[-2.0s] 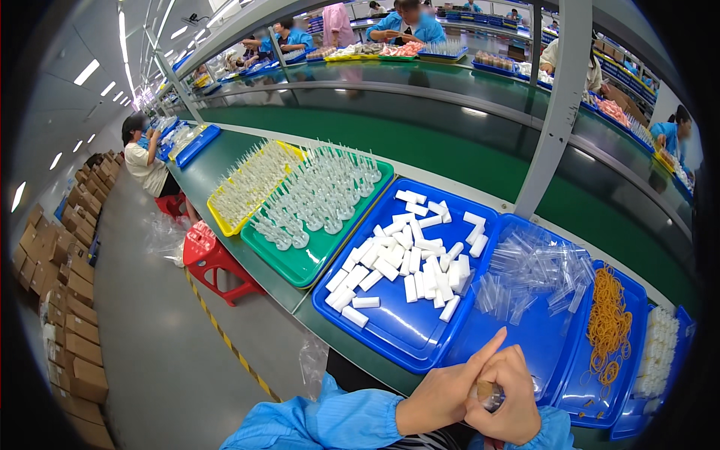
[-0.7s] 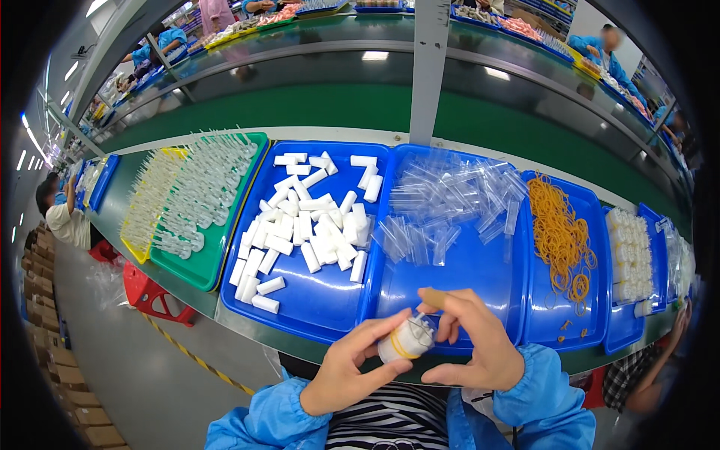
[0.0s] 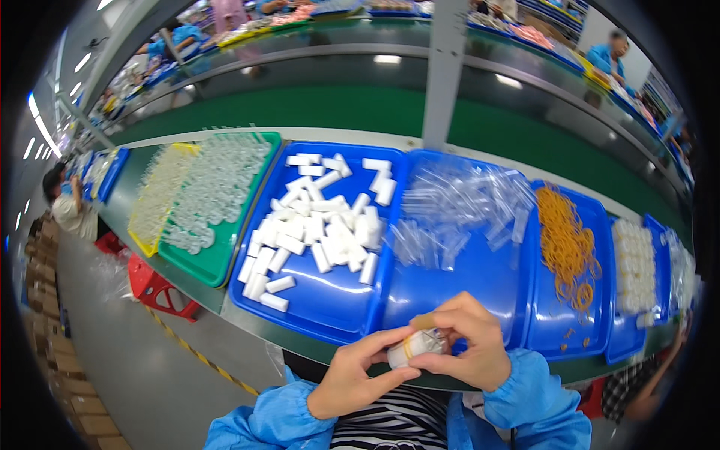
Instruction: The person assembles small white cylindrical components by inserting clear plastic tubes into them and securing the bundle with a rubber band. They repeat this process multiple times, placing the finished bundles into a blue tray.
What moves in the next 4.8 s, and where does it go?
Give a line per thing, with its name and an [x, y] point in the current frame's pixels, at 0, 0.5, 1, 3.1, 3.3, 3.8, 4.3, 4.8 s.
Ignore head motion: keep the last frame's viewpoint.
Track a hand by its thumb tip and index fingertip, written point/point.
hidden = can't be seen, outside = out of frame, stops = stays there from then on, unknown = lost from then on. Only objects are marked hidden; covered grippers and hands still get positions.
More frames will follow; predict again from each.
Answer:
rubber-banded white bundle: [416, 349] [416, 355] [428, 351] [642, 321] stops
clear pronged plastic holder: hidden hidden hidden hidden hidden [205, 239] [216, 248] [268, 296]
left hand: [418, 376]/[415, 329] [420, 377]/[418, 331] [415, 374]/[408, 327] [372, 333]/[377, 310] [347, 326]/[345, 308] [213, 253]/[207, 246] [217, 260]/[212, 249] [264, 305]/[254, 290]
right hand: [411, 363]/[419, 324] [417, 365]/[426, 329] [439, 372]/[442, 317] [639, 324]/[649, 323] [646, 330]/[656, 327] [466, 306]/[457, 289] [314, 296]/[304, 288] [338, 279]/[329, 259]

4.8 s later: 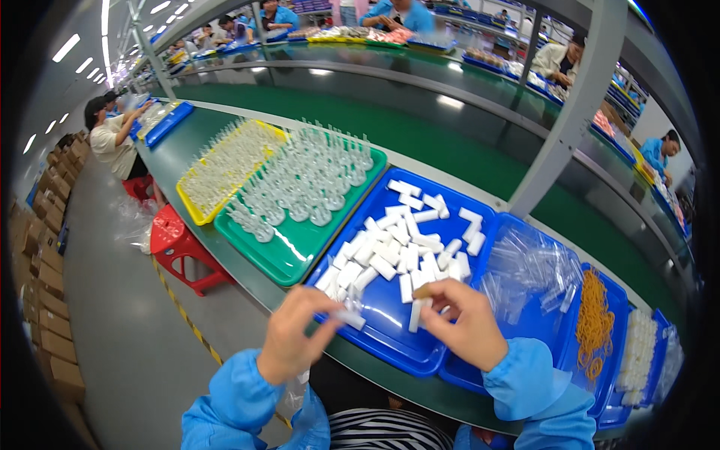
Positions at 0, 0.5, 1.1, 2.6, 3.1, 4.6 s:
clear pronged plastic holder: [347, 313] [405, 355] [369, 341] [375, 325] [411, 351] [425, 354]
small white cylindrical piece: [417, 315] [429, 341] [377, 339] hidden hidden hidden
small white cylindrical piece: hidden hidden hidden [413, 301] [423, 344] hidden
left hand: [337, 320]/[336, 304] [394, 376]/[408, 363] [370, 362]/[366, 354] [379, 347]/[374, 339] [407, 368]/[423, 357] [405, 384]/[432, 374]
right hand: [423, 312]/[419, 292] [445, 338]/[444, 325] [478, 313]/[476, 295] [424, 308]/[419, 289] [426, 354]/[423, 329] [455, 332]/[446, 322]

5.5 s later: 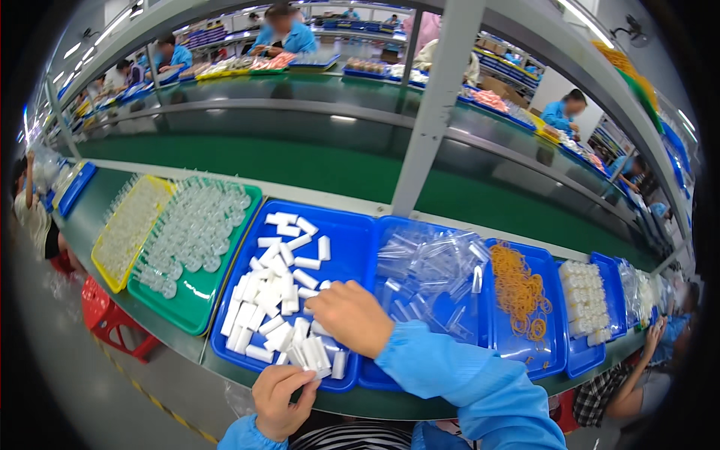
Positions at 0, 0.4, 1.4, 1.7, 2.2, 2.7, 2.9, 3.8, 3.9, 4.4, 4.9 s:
clear pronged plastic holder: [309, 358] [305, 350] [339, 364] [354, 375] [339, 379] [312, 351] [306, 352] [338, 367] [343, 370] [335, 371] [323, 378]
small white cylindrical piece: hidden [311, 338] [349, 358] [358, 338] [341, 370] hidden hidden hidden hidden hidden hidden
small white cylindrical piece: hidden hidden hidden hidden hidden hidden hidden [362, 319] [357, 323] [345, 355] [321, 374]
left hand: [314, 381]/[308, 375] [317, 380]/[313, 370] [339, 388]/[345, 379] [343, 409]/[361, 396] [340, 396]/[331, 388] [319, 379]/[312, 366] [316, 381]/[309, 369] [332, 399]/[351, 386] [331, 402]/[354, 390] [323, 397]/[341, 390] [319, 389]/[304, 381]
right hand: [324, 317]/[316, 309] [315, 343]/[313, 321] [356, 361]/[340, 335] [367, 331]/[357, 319] [346, 378]/[334, 353] [333, 305]/[323, 293] [325, 292]/[317, 285] [362, 326]/[352, 310] [359, 325]/[351, 309] [346, 358]/[342, 345] [327, 372]/[323, 350]

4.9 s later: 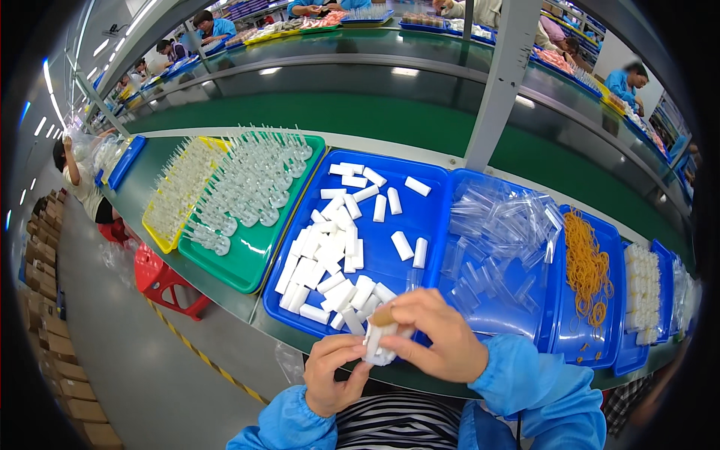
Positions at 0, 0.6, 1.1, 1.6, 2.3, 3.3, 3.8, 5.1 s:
clear pronged plastic holder: [381, 344] [375, 330] [391, 337] [402, 340] [425, 342] [481, 336] [471, 336] [481, 333]
small white cylindrical piece: hidden hidden [400, 306] [410, 313] [431, 341] hidden hidden hidden
clear plastic tube: hidden hidden hidden hidden hidden [534, 306] [507, 329] [509, 319]
left hand: [375, 356]/[361, 346] [371, 354]/[376, 348] [381, 374]/[403, 359] [390, 376]/[415, 363] [407, 365]/[408, 350] [468, 353]/[477, 330] [463, 352]/[469, 330] [481, 349]/[486, 326]
right hand: [388, 339]/[386, 313] [384, 250]/[378, 237] [402, 303]/[392, 285] [412, 313]/[406, 296] [434, 359]/[432, 333] [524, 315]/[536, 285] [495, 332]/[516, 313] [501, 327]/[516, 309]

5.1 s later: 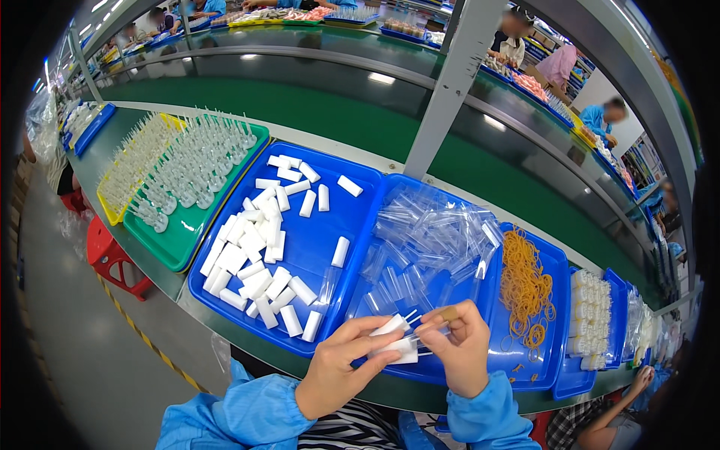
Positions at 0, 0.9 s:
left hand: [394, 357]/[401, 334] [390, 361]/[389, 344]

